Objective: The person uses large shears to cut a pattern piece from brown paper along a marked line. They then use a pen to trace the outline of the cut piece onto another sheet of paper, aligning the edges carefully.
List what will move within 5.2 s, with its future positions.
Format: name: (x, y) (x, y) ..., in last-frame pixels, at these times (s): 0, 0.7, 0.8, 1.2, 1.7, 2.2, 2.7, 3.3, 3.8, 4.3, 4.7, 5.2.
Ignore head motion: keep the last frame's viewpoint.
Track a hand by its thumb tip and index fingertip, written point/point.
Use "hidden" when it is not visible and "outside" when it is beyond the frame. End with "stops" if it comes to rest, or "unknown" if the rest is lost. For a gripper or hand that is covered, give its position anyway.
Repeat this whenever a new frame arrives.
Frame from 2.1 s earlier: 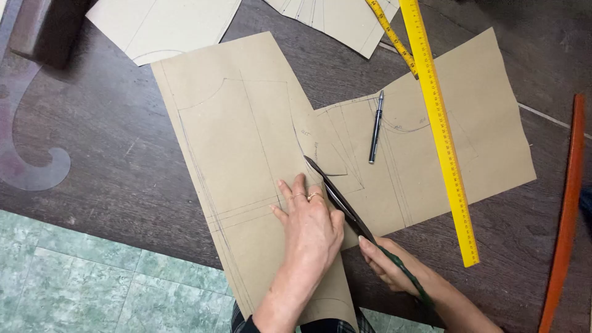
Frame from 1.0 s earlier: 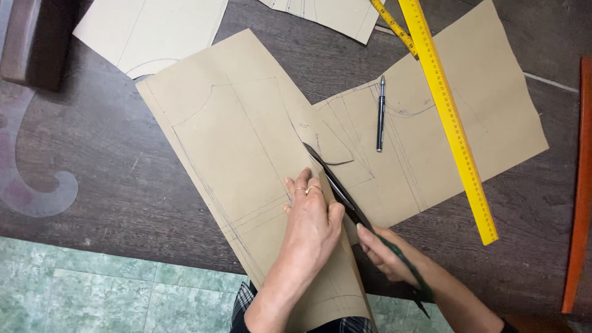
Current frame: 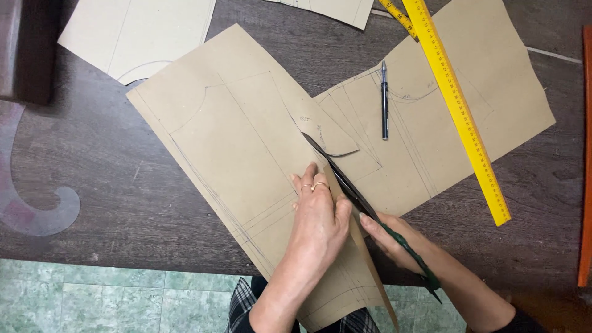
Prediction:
large shears with green handles: (366, 209) (360, 211) (357, 207) (357, 206) (350, 196) (344, 194) (335, 187) (330, 180) (329, 176) (322, 168) (323, 167) (317, 160)
brown paper pattern piece with armhole cut: (259, 172) (256, 174) (254, 174) (253, 174) (253, 173) (249, 172) (248, 171) (244, 169) stops
left hand: (340, 201)/(334, 185) (331, 199)/(333, 197) (330, 199)/(332, 196) (326, 199)/(330, 186) (324, 201)/(330, 190) (319, 200)/(325, 195) (303, 198)/(313, 193) (297, 199)/(307, 194) (296, 199)/(304, 195) (293, 199)/(305, 188) (292, 200)/(306, 178) (291, 202)/(300, 165)
right hand: (361, 219)/(367, 238) (354, 216)/(343, 228) (351, 214)/(344, 226) (351, 214)/(361, 231) (343, 204)/(340, 218) (337, 202)/(343, 224) (329, 191)/(343, 215) (324, 185)/(323, 206) (321, 183)/(338, 205) (313, 171)/(322, 199) (316, 172)/(325, 197) (309, 165)/(325, 189)

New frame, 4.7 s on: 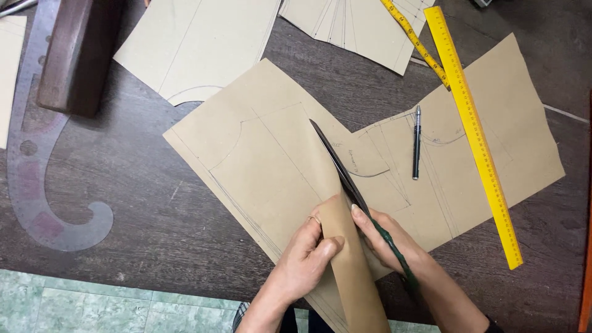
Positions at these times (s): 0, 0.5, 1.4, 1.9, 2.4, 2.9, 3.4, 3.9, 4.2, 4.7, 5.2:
large shears with green handles: (360, 203) (355, 197) (350, 190) (345, 183) (343, 180) (397, 196) (433, 193) (424, 203) (425, 207) (431, 214) (476, 195)
brown paper pattern piece with armhole cut: (289, 198) (288, 198) (288, 197) (287, 195) (286, 194) (327, 205) (333, 208) (314, 211) (309, 214) (304, 214) (330, 225)
left hand: (338, 238)/(349, 216) (337, 240)/(344, 202) (333, 241)/(345, 210) (327, 242)/(340, 212) (326, 239)/(338, 206) (397, 267)/(381, 237) (316, 279)/(297, 256) (277, 296)/(248, 288) (288, 293)/(260, 283) (286, 301)/(267, 295) (289, 263)/(278, 240)
right hand: (353, 208)/(359, 232) (348, 201)/(360, 225) (342, 192)/(351, 219) (335, 183)/(347, 216) (334, 180)/(342, 212) (407, 192)/(386, 206) (420, 218)/(422, 217) (411, 228)/(414, 224) (410, 234)/(413, 230) (418, 243)/(421, 241) (462, 227)/(460, 222)

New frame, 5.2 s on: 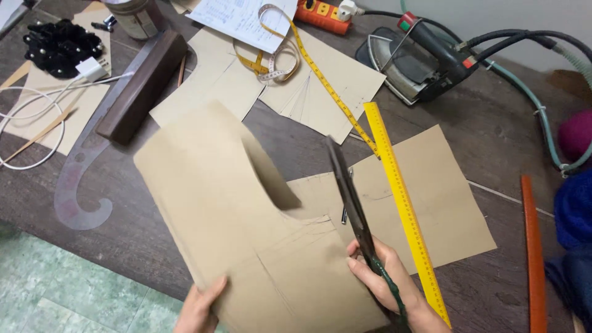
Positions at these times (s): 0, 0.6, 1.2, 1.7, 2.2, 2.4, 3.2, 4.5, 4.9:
large shears with green handles: (363, 236) (378, 224) (402, 228) (383, 224) (354, 282) (348, 281) (355, 274) (358, 273) (356, 269)
brown paper pattern piece with armhole cut: (257, 248) (279, 241) (288, 255) (273, 259) (238, 263) (231, 282) (242, 260) (240, 252) (240, 252)
left hand: (223, 279)/(226, 263) (242, 272)/(242, 264) (254, 273)/(257, 255) (237, 269)/(242, 257) (197, 281)/(208, 273) (190, 291)/(198, 282) (277, 227)/(276, 202) stops
right hand: (349, 260)/(350, 257) (362, 254)/(364, 240) (385, 268)/(380, 257) (368, 236)/(373, 247) (376, 281)/(339, 303) (359, 276)/(332, 298) (360, 275)/(348, 295) (360, 285)/(358, 294) (356, 280)/(363, 293)

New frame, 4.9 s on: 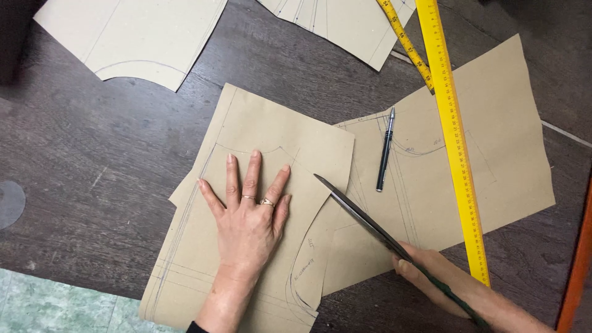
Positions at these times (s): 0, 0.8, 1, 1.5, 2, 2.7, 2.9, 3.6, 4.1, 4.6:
large shears with green handles: (394, 245) (395, 246) (394, 245) (393, 244) (385, 237) (385, 235) (383, 233) (363, 220) (359, 215) (362, 221)
brown paper pattern piece with armhole cut: (240, 245) (240, 245) (239, 246) (240, 247) (238, 249) (237, 248) (236, 248) (232, 248) (234, 248) (231, 257)
left hand: (289, 196)/(289, 167) (289, 197)/(289, 167) (289, 197)/(288, 166) (289, 196)/(287, 167) (288, 195)/(282, 165) (287, 194)/(279, 164) (286, 195)/(274, 163) (286, 195)/(270, 163) (286, 194)/(268, 163) (235, 214)/(209, 194)
right hand: (397, 262)/(403, 275) (396, 262)/(402, 276) (393, 260)/(395, 274) (392, 259)/(409, 272) (383, 249)/(396, 263) (382, 247)/(398, 260) (390, 256)/(377, 231) (363, 236)/(371, 239) (356, 229)/(371, 241) (354, 229)/(367, 247)

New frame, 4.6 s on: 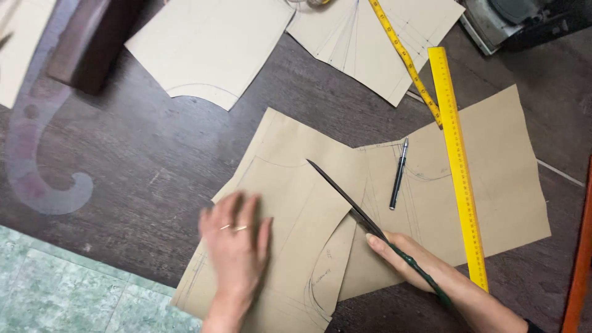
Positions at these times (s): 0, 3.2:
large shears with green handles: (376, 232) (424, 277)
brown paper pattern piece with armhole cut: (264, 252) (256, 211)
left hand: (268, 216)/(251, 196) (341, 210)/(344, 175)
right hand: (370, 238)/(380, 256) (427, 291)/(427, 304)

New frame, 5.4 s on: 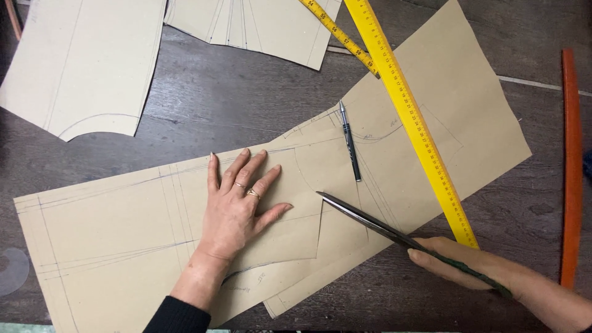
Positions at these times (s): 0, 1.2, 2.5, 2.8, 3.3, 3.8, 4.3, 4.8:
large shears with green handles: (407, 242) (402, 247) (394, 250) (391, 253) (386, 255) (383, 258) (378, 259) (373, 258)
left hand: (290, 205)/(277, 169) (289, 205)/(277, 168) (327, 222)/(295, 175) stops
right hand: (408, 257)/(417, 268) (445, 240)/(412, 259) (416, 269)/(399, 257) (390, 264)/(404, 280) (384, 268)/(400, 288) (381, 272)/(393, 290) (375, 271)/(373, 287) (370, 269)/(352, 272)

